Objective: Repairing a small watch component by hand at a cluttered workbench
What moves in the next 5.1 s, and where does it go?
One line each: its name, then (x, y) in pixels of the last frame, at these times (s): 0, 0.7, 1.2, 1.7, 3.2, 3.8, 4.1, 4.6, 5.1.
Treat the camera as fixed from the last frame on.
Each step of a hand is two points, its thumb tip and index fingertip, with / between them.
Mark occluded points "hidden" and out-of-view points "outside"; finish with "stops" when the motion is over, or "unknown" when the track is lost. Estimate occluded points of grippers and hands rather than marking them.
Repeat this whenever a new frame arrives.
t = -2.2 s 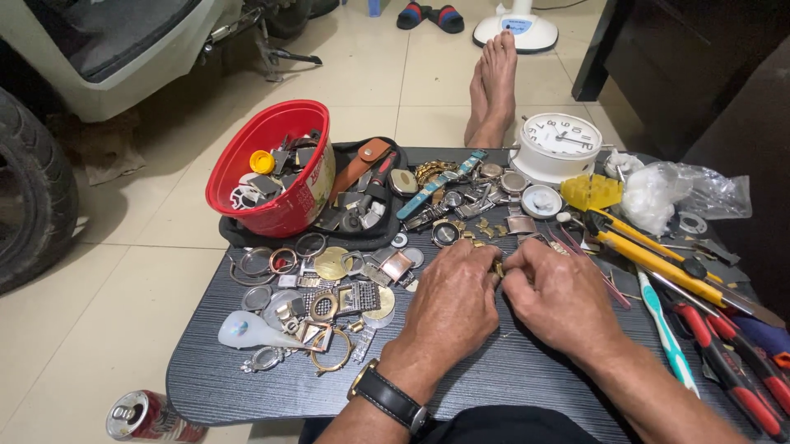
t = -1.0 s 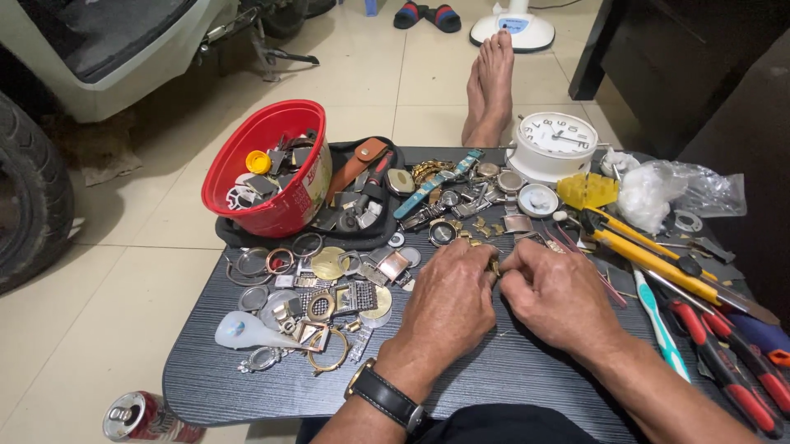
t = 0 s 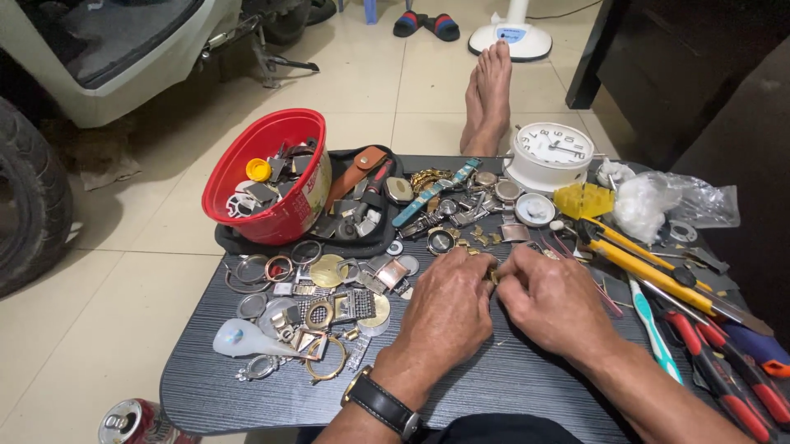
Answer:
right hand: (511, 281)/(510, 289) (517, 294)/(510, 292) (514, 293)/(503, 290) (508, 284)/(501, 283) (516, 292)/(512, 296) (517, 289)/(513, 297) (518, 290)/(508, 290) (526, 297)/(514, 291) (517, 292)/(501, 287)

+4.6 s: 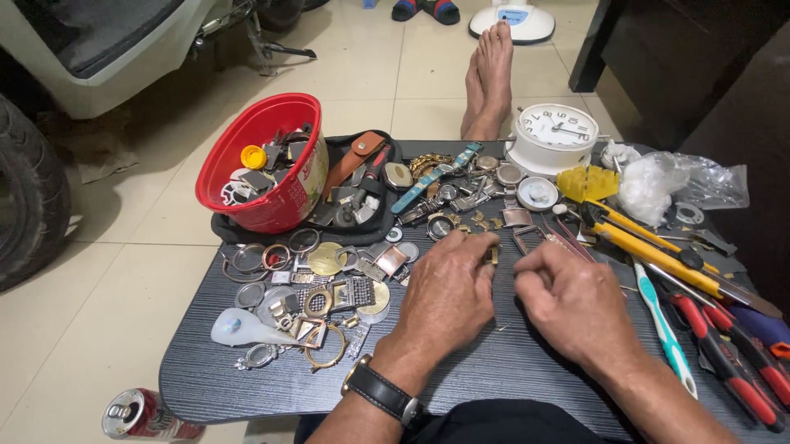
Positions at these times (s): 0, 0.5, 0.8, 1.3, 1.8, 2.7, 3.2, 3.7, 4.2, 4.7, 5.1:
left hand: (485, 267)/(494, 238) (486, 272)/(495, 242) (485, 273)/(495, 245) (478, 265)/(487, 236) (478, 266)/(497, 254) stops
right hand: (529, 280)/(517, 274) (520, 275)/(504, 270) (514, 275)/(499, 274) (521, 273)/(506, 263) (514, 277)/(498, 270) (524, 277)/(517, 284) (520, 275)/(509, 271) (517, 277)/(508, 275) (515, 270)/(506, 269) (519, 280)/(514, 284) (512, 276)/(505, 277)

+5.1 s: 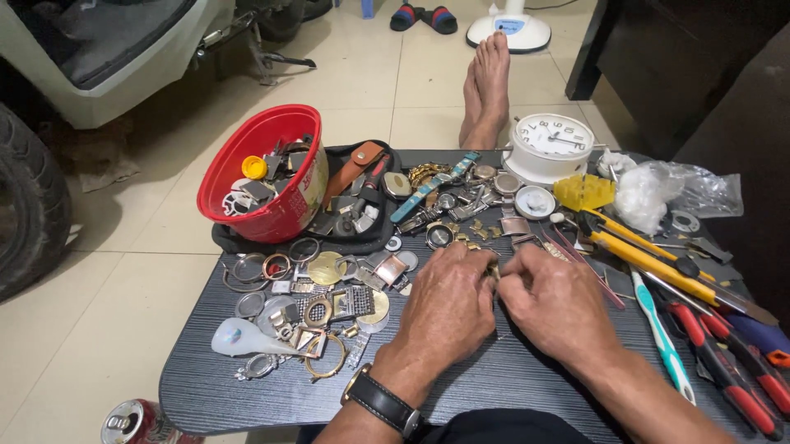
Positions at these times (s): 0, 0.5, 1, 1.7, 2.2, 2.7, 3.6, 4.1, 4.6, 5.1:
small gold watch with metal link band: (495, 271) (490, 267) (489, 267) (490, 268) (494, 270) (482, 258) (481, 264) (489, 267) stops
left hand: (481, 283)/(493, 259) (481, 281)/(496, 250) (484, 279)/(488, 251) (486, 282)/(491, 255) (488, 284)/(492, 258) (472, 274)/(486, 240) (468, 271)/(479, 254) (469, 271)/(487, 258) (471, 266)/(482, 258) (469, 267)/(492, 260)
right hand: (510, 282)/(502, 284) (513, 284)/(503, 283) (512, 281)/(500, 278) (507, 275)/(500, 276) (512, 284)/(501, 281) (522, 279)/(507, 251) (511, 281)/(508, 285) (512, 282)/(508, 286) (509, 290)/(508, 292) (510, 285)/(501, 286)

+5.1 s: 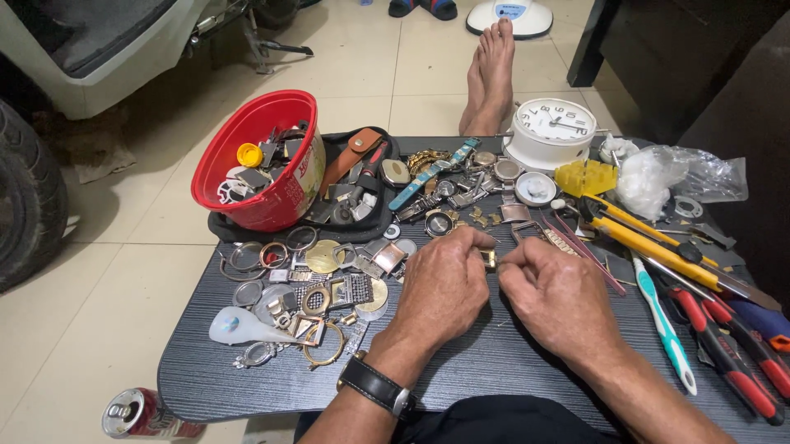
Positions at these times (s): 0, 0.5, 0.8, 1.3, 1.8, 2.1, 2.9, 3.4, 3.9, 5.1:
right hand: (511, 273)/(502, 275) (509, 276)/(508, 282) (511, 279)/(507, 284) (509, 272)/(507, 277) (510, 274)/(506, 281) (511, 284)/(507, 292) (509, 277)/(507, 285) (502, 271)/(499, 272) (496, 272)/(490, 273) (516, 265)/(505, 250)

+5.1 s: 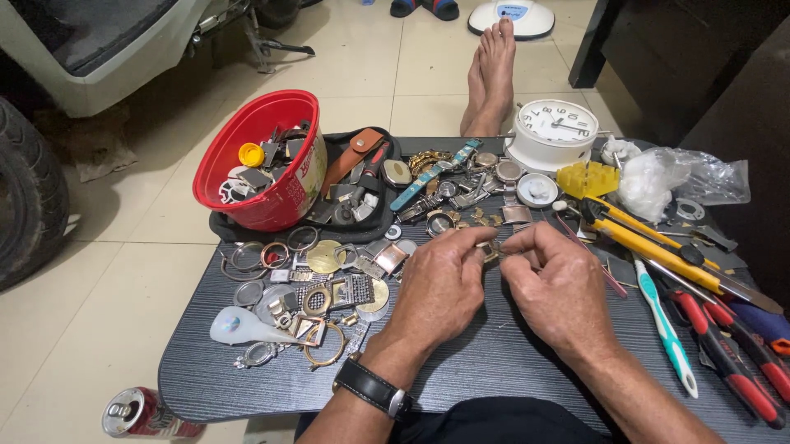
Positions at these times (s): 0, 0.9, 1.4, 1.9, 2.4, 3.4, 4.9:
left hand: (475, 255)/(496, 234) (480, 265)/(481, 243) stops
right hand: (517, 266)/(505, 251) (514, 282)/(509, 274) (511, 277)/(506, 279) (509, 278)/(509, 284) (501, 270)/(508, 275) (506, 272)/(498, 273) (506, 276)/(506, 276)

